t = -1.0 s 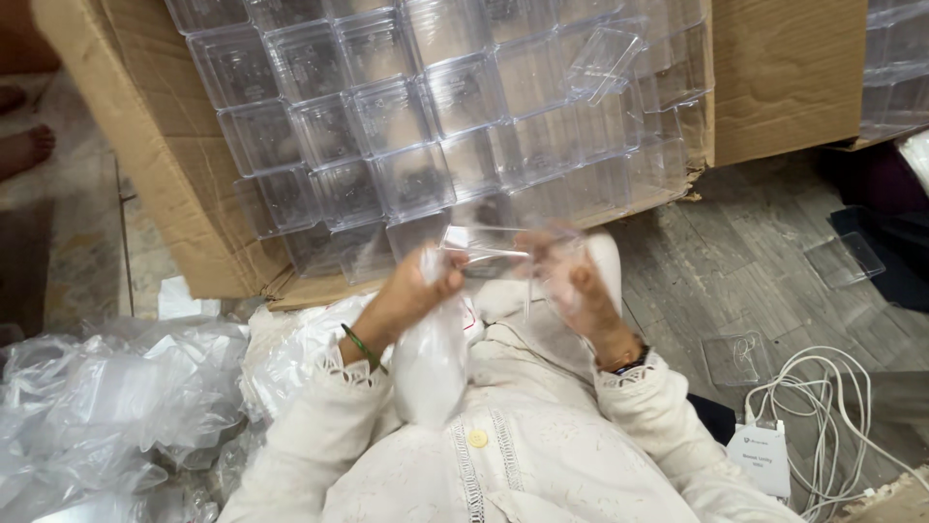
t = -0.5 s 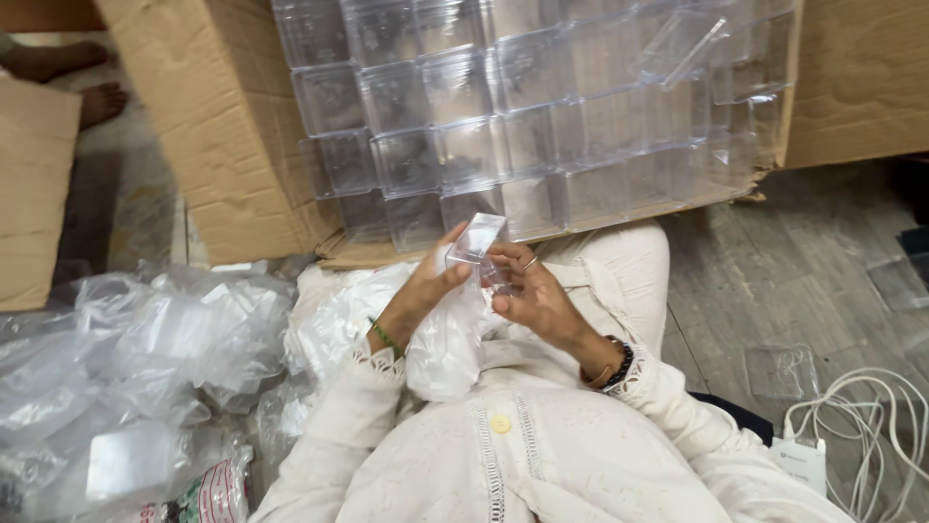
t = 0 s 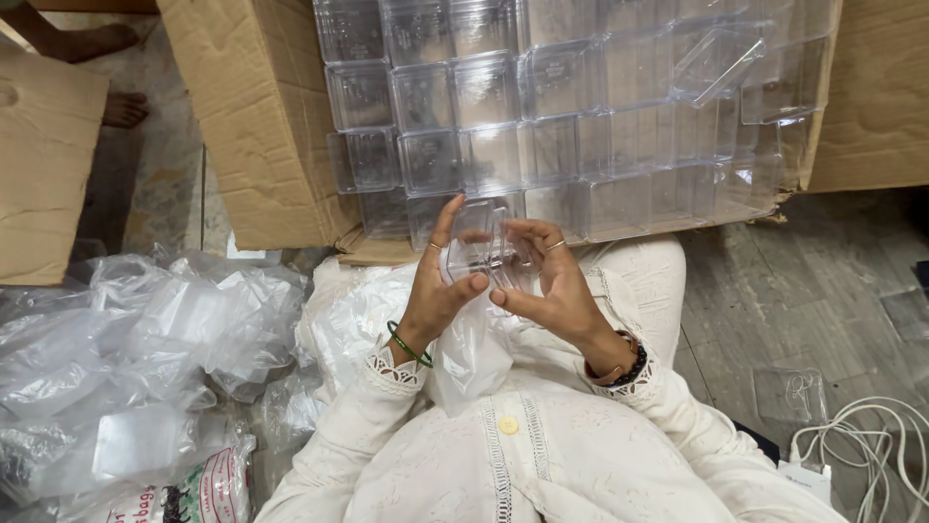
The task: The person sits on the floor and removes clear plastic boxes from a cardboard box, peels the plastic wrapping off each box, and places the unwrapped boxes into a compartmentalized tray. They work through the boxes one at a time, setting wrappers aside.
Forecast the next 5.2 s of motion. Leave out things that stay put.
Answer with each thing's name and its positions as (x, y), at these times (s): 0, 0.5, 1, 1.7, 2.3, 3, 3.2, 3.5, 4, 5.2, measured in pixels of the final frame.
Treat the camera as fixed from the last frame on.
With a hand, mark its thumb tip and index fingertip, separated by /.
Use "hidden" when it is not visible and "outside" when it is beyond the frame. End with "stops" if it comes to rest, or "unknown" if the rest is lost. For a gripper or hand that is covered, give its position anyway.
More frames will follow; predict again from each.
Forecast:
crumpled translucent plastic bag: (467, 353) (457, 352) (445, 346) (398, 320) (399, 317) (441, 351) (439, 353) (436, 352) (444, 333) (462, 349)
clear plastic box: (485, 247) (475, 269) (542, 268) (401, 182) (430, 225) stops
clear plastic box: (556, 212) (556, 212) (556, 212) (556, 212) (559, 215) (492, 273) (470, 275) (450, 254) (449, 232) (473, 256)
clear plastic lid: (717, 64) (717, 64) (717, 64) (717, 64) (717, 64) (717, 64) (717, 64) (703, 66) (726, 57) (493, 253)
left hand: (484, 282)/(462, 200) (474, 289)/(468, 224) (484, 282)/(489, 272) (386, 220)/(392, 220) (411, 226)/(405, 214) (465, 287)/(499, 258) (455, 283)/(492, 257) (435, 267)/(458, 234) (434, 238)/(464, 209) (499, 298)/(474, 208)
right hand: (494, 297)/(510, 224) (485, 335)/(496, 242) (539, 298)/(560, 239) (383, 218)/(400, 149) (558, 206)/(551, 183) (510, 282)/(509, 268) (578, 199)/(575, 187) (701, 77)/(732, 76) (746, 72)/(776, 58) (499, 312)/(506, 228)

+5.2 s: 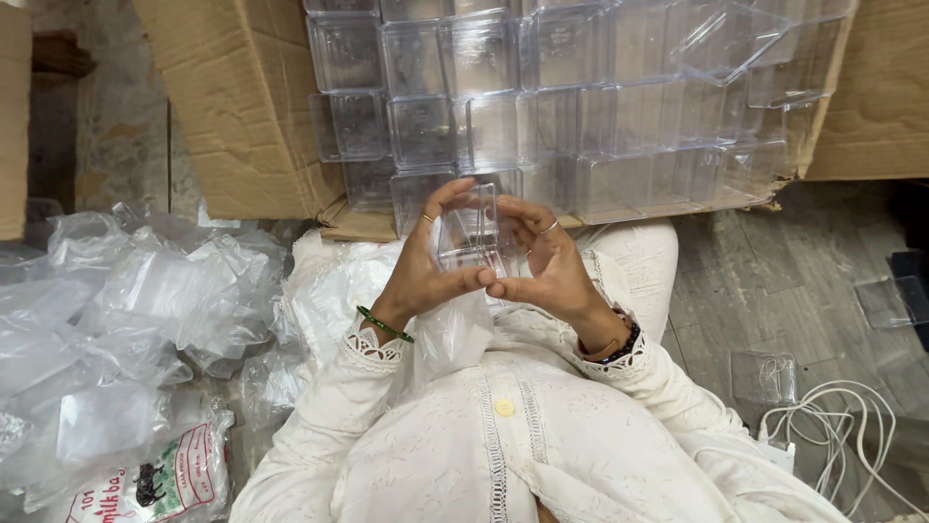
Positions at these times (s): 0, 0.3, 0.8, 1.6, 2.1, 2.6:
crumpled translucent plastic bag: (451, 331) (448, 332) (431, 358) (403, 334) (419, 320) (423, 315)
clear plastic box: (467, 235) (469, 241) (470, 297) (536, 197) stops
clear plastic lid: (488, 232) (488, 240) (470, 276) (538, 185) stops
left hand: (492, 280)/(468, 183) (484, 280)/(465, 191) (466, 277)/(489, 262) (426, 249)/(426, 263) (445, 245)/(431, 257) (442, 228)/(440, 246)
right hand: (491, 293)/(501, 205) (496, 293)/(500, 210) (495, 354)/(492, 266) (540, 232)/(526, 188) (708, 46)/(732, 59) (724, 41)/(742, 39)

